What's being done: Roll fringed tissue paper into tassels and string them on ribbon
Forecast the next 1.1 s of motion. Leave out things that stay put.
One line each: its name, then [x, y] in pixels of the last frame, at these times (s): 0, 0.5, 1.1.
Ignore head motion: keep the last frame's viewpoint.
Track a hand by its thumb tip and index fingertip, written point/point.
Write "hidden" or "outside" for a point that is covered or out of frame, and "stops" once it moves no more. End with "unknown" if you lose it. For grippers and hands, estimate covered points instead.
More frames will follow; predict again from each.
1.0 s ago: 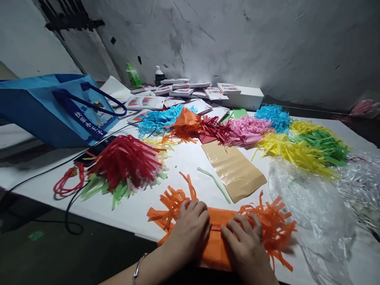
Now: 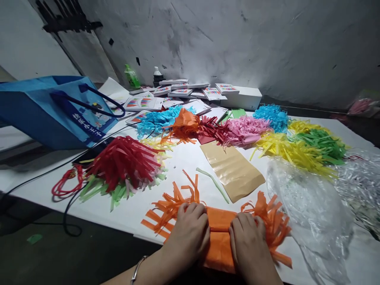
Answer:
orange fringed tissue sheet: [219, 226] [219, 219] outside
orange fringed tissue sheet: [218, 252] [218, 252] [217, 203]
left hand: [206, 223]/[207, 228] [218, 220]/[213, 227] [211, 194]/[212, 200]
right hand: [235, 224]/[230, 231] [229, 227]/[221, 233] outside

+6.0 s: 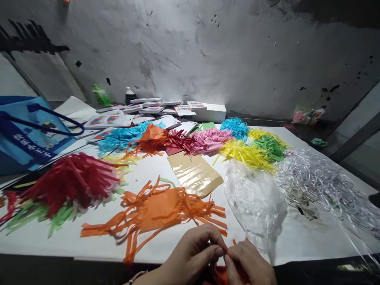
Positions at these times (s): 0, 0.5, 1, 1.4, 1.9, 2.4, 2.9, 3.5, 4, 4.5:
orange fringed tissue sheet: [221, 275] [196, 278] [157, 264] [65, 190] stops
orange fringed tissue sheet: [159, 209] [159, 209] [159, 209] [159, 209] [172, 221] [168, 242] [171, 234] [165, 258] [164, 254] [159, 252]
left hand: [226, 249]/[225, 257] [192, 263]/[193, 264] [128, 231]/[131, 235] [104, 181]/[109, 174] [155, 228]/[157, 231] [148, 261]/[156, 267] [154, 226]/[156, 232] [146, 260]/[149, 272] [146, 271]/[158, 267] [139, 253]/[140, 258]

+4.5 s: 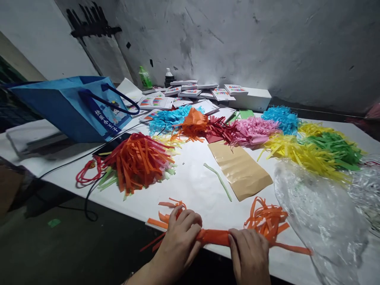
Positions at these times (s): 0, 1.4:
left hand: [199, 233]/[201, 239] [207, 216]/[208, 220]
right hand: [234, 237]/[230, 233] [227, 245]/[226, 234]

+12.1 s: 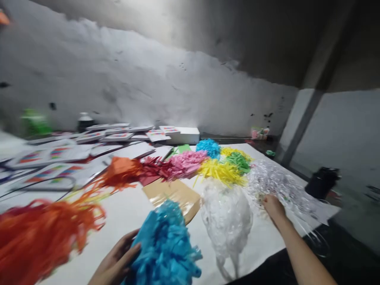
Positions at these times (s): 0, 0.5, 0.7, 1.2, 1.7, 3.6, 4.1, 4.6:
stack of blue fringed tissue: hidden [164, 266] [168, 259] [173, 253] [173, 253] [105, 205] [69, 178] [69, 178]
right hand: [261, 198]/[264, 199] outside/[147, 283] [160, 280]/outside [157, 283]/[156, 276] [161, 278]/outside unknown

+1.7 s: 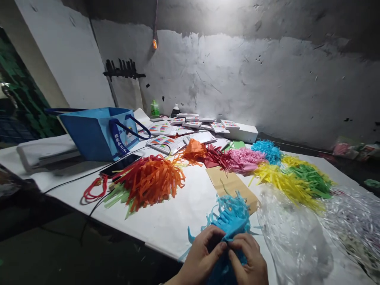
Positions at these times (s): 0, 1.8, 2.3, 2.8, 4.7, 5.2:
stack of blue fringed tissue: [229, 231] [188, 169] [173, 144] stops
blue fringed tissue sheet: hidden hidden hidden [232, 230] [247, 262] [247, 252]
left hand: [227, 243]/[228, 242] [178, 140]/[176, 144] [205, 161]/[200, 146] [228, 236]/[233, 234] [227, 209]/[231, 199] [253, 251]/[261, 277]

